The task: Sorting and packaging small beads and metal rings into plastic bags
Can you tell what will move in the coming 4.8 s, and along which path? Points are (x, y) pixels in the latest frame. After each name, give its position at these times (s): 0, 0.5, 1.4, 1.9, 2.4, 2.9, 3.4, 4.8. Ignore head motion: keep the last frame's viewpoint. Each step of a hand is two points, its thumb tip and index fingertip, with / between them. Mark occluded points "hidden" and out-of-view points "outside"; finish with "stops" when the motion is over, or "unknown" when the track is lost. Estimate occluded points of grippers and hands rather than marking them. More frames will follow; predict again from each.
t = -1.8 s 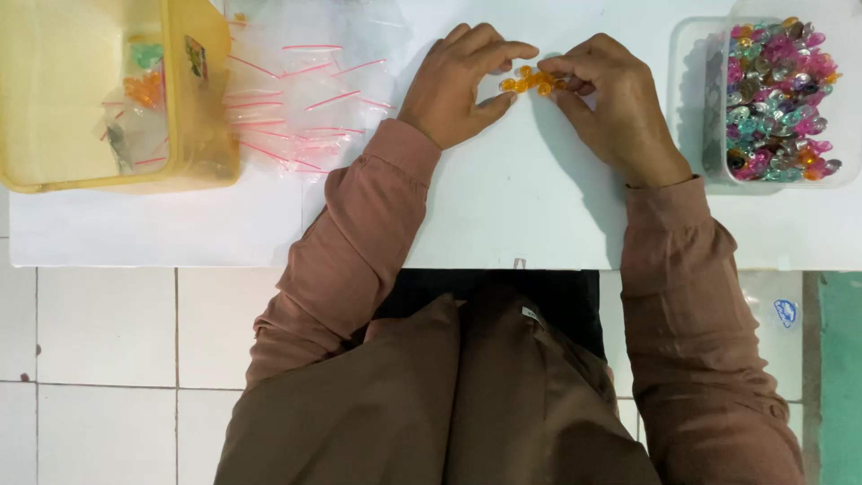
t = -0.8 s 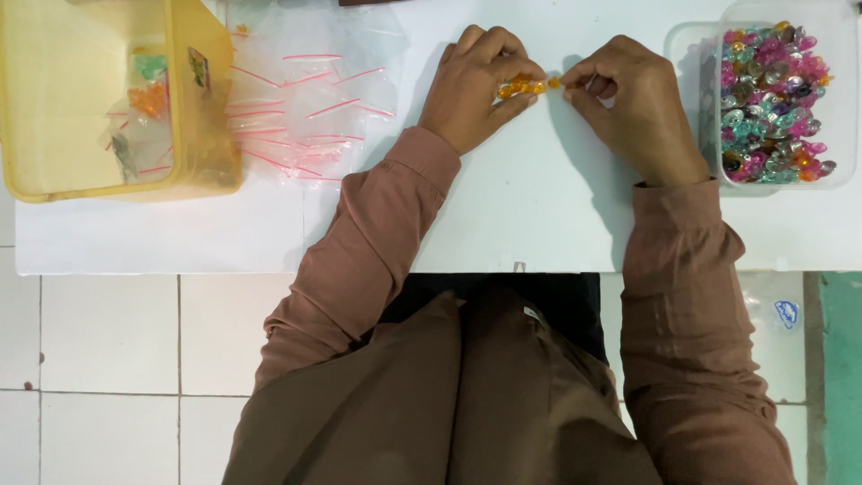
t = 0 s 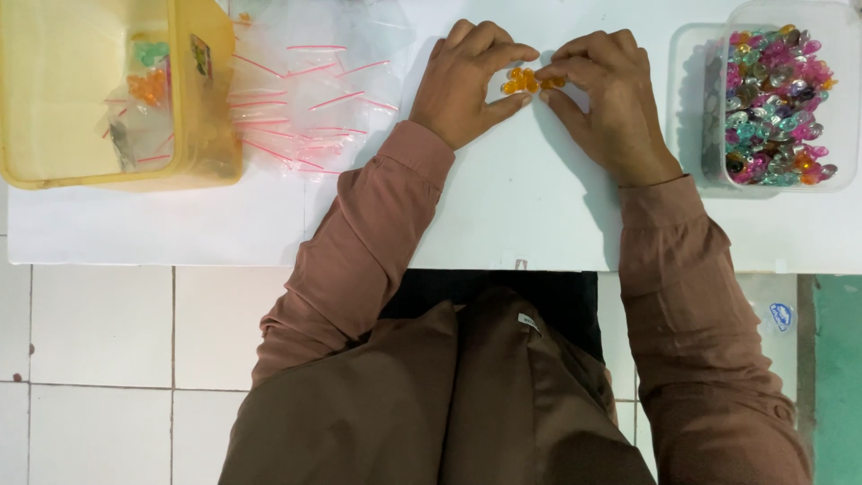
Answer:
bunch of orange beads: (531, 82) (524, 82) (555, 76) (562, 73) (564, 71) (557, 73) (553, 80) (551, 78)
left hand: (526, 97)/(535, 59) (528, 98)/(531, 48) (520, 91)/(539, 50) (524, 101)/(546, 49) (507, 80)/(531, 55) (509, 84)/(534, 53) (518, 94)/(538, 58) (533, 83)/(535, 78)
right hand: (543, 89)/(539, 71) (524, 84)/(523, 69) (550, 95)/(559, 45) (585, 99)/(580, 46) (574, 95)/(568, 38) (565, 100)/(551, 48) (555, 88)/(545, 62) (548, 86)/(555, 85)

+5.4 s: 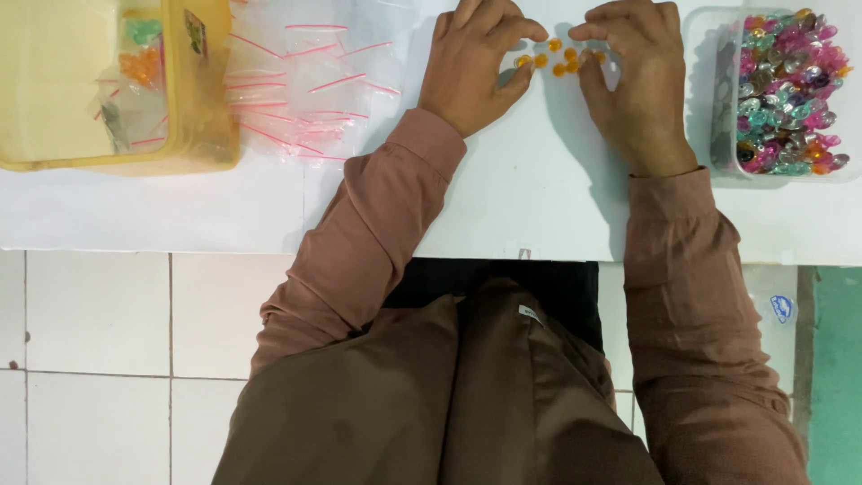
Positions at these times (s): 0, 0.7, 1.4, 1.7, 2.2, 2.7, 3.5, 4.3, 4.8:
bunch of orange beads: (560, 59) (554, 59) (564, 62) (564, 62) (555, 64) (542, 63) (546, 66) (545, 65) (534, 65)
left hand: (524, 67)/(539, 46) (512, 67)/(514, 59) (518, 72)/(525, 52) (524, 76)/(535, 38) (538, 89)/(547, 40) (534, 71)/(540, 50) (528, 71)/(529, 51) (525, 77)/(529, 50) (523, 93)/(532, 47)
right hand: (591, 50)/(574, 31) (584, 63)/(554, 38) (640, 48)/(607, 18) (597, 74)/(589, 27) (577, 76)/(559, 41) (576, 70)/(564, 36) (574, 74)/(558, 51) (576, 72)/(566, 53) (560, 82)/(544, 59)

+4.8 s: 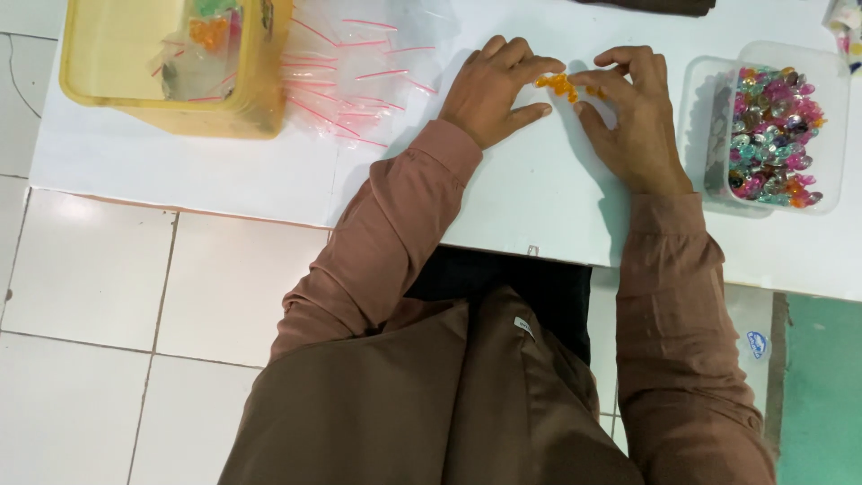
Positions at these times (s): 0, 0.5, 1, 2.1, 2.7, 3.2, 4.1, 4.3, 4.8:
small clear zip bag: hidden hidden hidden outside (572, 19) (544, 53) (546, 70) (544, 69) (535, 63)
left hand: (547, 110)/(560, 70) (545, 111)/(558, 77) (522, 143)/(531, 89) (408, 79)/outside (581, 23)/outside (552, 30)/(542, 40) (558, 61)/(530, 61) (565, 69)/(537, 57) (566, 93)/(570, 29)
right hand: (583, 101)/(573, 78) (580, 105)/(575, 78) (568, 104)/(560, 82) outside (585, 25)/(583, 28) (563, 49)/(570, 43) (575, 51)/(569, 45) (569, 57)/(567, 54) (556, 70)/(553, 61)

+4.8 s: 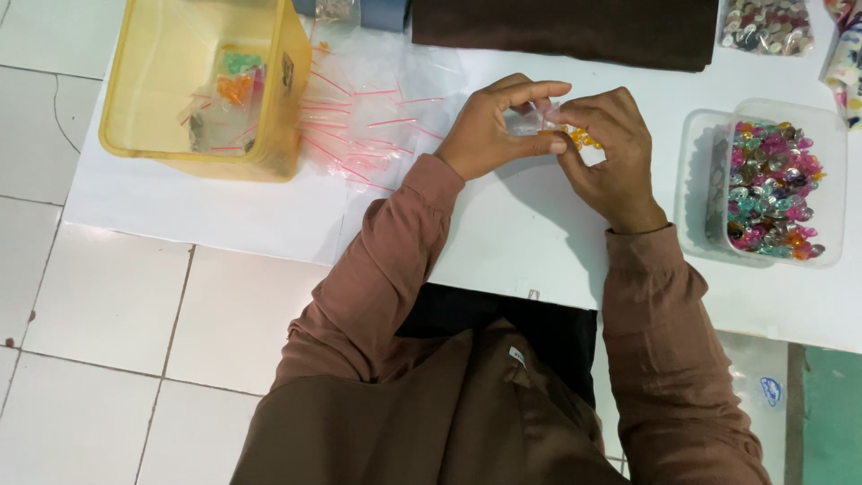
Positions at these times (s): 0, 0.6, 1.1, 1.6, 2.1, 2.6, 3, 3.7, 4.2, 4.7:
bunch of orange beads: (582, 137) (582, 137) (582, 137) (545, 133) (555, 148) (547, 147) (547, 147) (532, 145) (550, 145) (555, 139)
small clear zip bag: (533, 119) (527, 110) (524, 110) (533, 81) (535, 95) (533, 102) (527, 100) (526, 90) (537, 99) (538, 106)
left hand: (563, 146)/(567, 89) (556, 147)/(557, 72) (550, 132)/(552, 92) (549, 102)/(544, 60) (554, 118)/(552, 68) (559, 131)/(554, 83) (556, 125)/(548, 87) (547, 106)/(544, 65) (558, 122)/(554, 74) (562, 132)/(558, 80)
right hand: (553, 127)/(550, 119) (543, 128)/(540, 126) (547, 132)/(530, 116) (564, 155)/(546, 124) (569, 139)/(557, 139) (562, 85)/(542, 76) (552, 87)/(505, 78) (548, 158)/(530, 135) (577, 138)/(562, 135) (566, 84)/(551, 71)

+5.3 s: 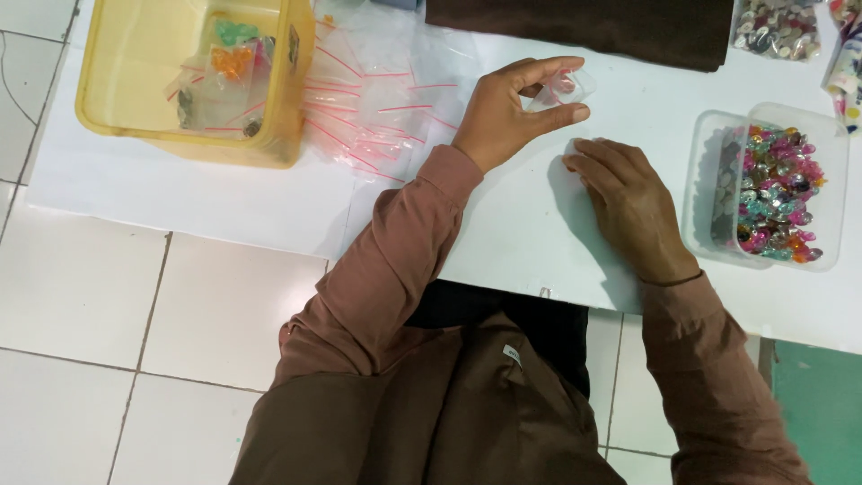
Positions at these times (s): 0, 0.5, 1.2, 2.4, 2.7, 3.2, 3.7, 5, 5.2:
bunch of orange beads: hidden hidden (573, 90) (558, 137) (562, 138) (562, 145) (560, 144) (567, 143) (571, 134)
small clear zip bag: (560, 89) (563, 93) (558, 100) (565, 120) (570, 121) (571, 126) (570, 126) (577, 124) (586, 104)
left hand: (586, 113)/(581, 62) (587, 121)/(585, 69) (588, 127)/(583, 79) (576, 98)/(573, 99) (582, 95)/(573, 100) (581, 97)/(572, 109) (584, 100)/(580, 101) (584, 95)/(571, 104) (585, 116)/(577, 66)
right hand: (584, 172)/(570, 156) (597, 168)/(584, 165) (602, 82)/(570, 77) (584, 95)/(586, 92) (591, 91)/(592, 98) (594, 94)/(591, 103) (589, 96)/(589, 108) (609, 88)/(601, 109) (615, 84)/(607, 91)

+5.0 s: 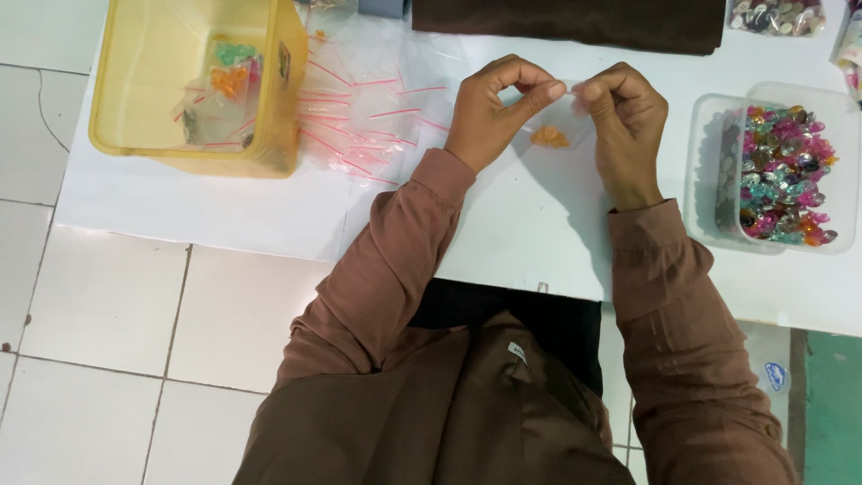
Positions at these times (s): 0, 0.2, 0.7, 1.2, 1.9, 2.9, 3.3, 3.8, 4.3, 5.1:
bunch of orange beads: (548, 136) (553, 128) (553, 106) (539, 118) hidden hidden hidden hidden hidden hidden
small clear zip bag: (558, 117) (567, 97) (588, 71) (571, 90) (191, 40) hidden hidden hidden hidden hidden
left hand: (561, 88)/(551, 97) (566, 108)/(556, 60) (557, 98)/(560, 72) (540, 102)/(547, 91) (176, 51)/(182, 35) (229, 20)/outside (697, 203)/(733, 177) (731, 222)/(752, 220) (721, 226)/(752, 221) (711, 226)/(748, 221)
right hand: (586, 79)/(582, 100) (592, 75)/(588, 83) (623, 59)/(613, 64) (587, 87)/(584, 83) (214, 33)/(200, 19) (484, 181)/(467, 133) (803, 144)/(799, 108) (801, 184)/(786, 154) (790, 140)/(773, 118) (763, 145)/(755, 131)

